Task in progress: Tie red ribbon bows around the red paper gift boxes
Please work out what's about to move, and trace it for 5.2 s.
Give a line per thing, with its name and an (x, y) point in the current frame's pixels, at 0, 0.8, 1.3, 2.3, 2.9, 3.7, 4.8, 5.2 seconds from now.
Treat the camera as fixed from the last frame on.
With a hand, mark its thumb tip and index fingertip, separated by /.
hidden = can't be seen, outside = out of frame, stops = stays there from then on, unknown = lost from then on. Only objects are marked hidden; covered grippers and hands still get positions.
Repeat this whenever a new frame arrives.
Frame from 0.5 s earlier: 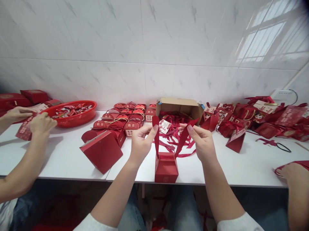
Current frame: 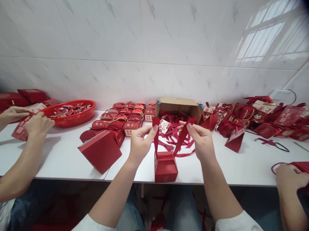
red satin ribbon: (182, 136) (169, 133) (165, 138) (166, 144) (161, 144) (163, 155) (163, 158) (163, 161)
left hand: (158, 127)/(161, 125) (168, 134)/(165, 141) (165, 137)/(166, 144) (166, 142)/(169, 147) (157, 138)/(161, 146) (129, 161)/(128, 153) (151, 156)/(143, 163) (145, 158)/(136, 165)
right hand: (187, 124)/(180, 125) (173, 132)/(169, 126) (176, 137)/(167, 137) (173, 140)/(169, 149) (168, 144)/(165, 150) (191, 162)/(185, 162) (178, 160)/(181, 169) (181, 163)/(185, 170)

